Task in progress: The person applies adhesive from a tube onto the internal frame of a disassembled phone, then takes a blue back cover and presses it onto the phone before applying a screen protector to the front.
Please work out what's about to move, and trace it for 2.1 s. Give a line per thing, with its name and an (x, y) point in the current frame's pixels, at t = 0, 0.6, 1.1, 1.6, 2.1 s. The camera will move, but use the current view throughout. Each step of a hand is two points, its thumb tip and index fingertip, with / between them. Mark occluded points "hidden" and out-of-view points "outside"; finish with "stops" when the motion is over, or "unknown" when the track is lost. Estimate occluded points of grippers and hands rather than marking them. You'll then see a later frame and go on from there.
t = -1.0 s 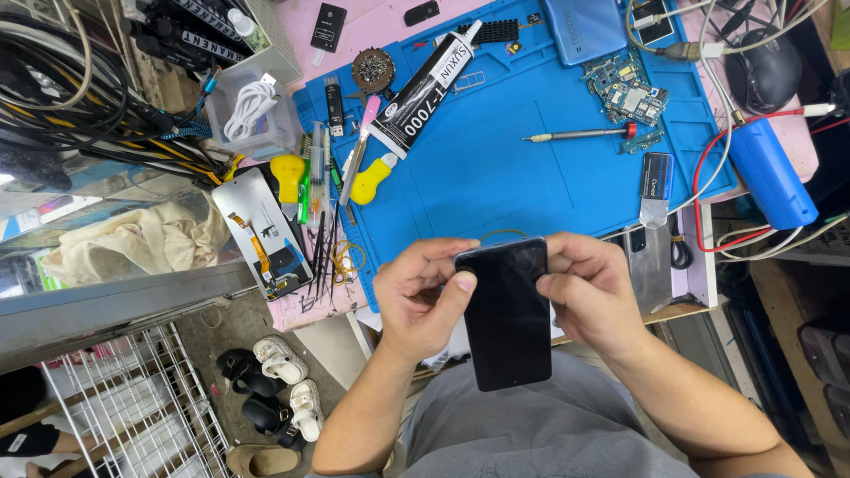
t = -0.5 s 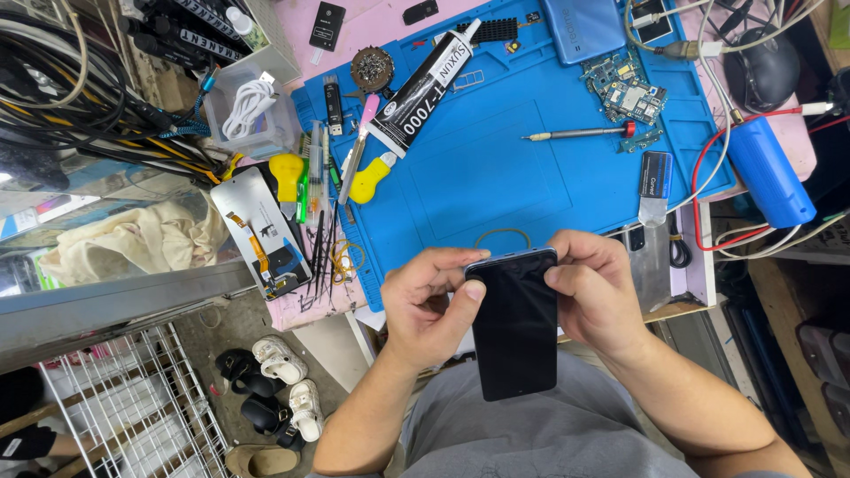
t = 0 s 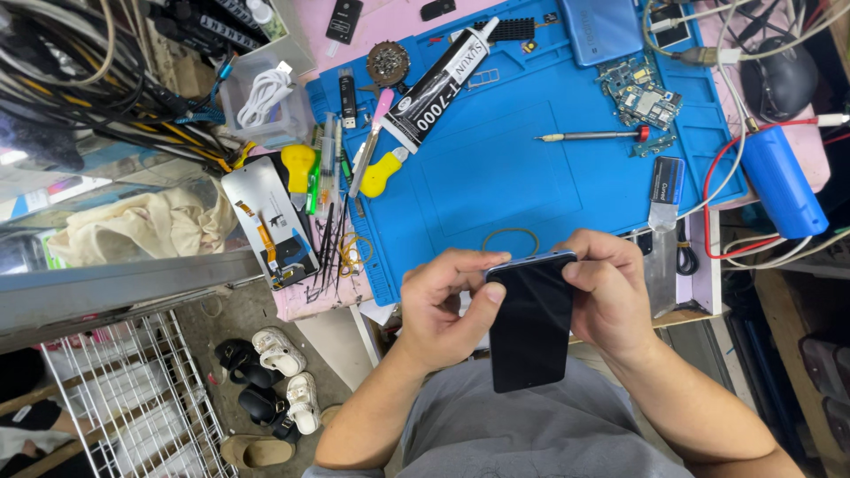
smartphone with black screen and blue frame: (530, 323) (525, 294) (535, 307) (538, 314) (542, 301)
left hand: (499, 281)/(502, 254) (507, 294)/(506, 264) (511, 320)/(512, 288) (522, 319)/(516, 300) (502, 313)/(511, 300)
right hand: (573, 269)/(565, 272) (570, 288)/(558, 257) (553, 314)/(555, 292) (549, 317)/(551, 296) (562, 298)/(548, 278)

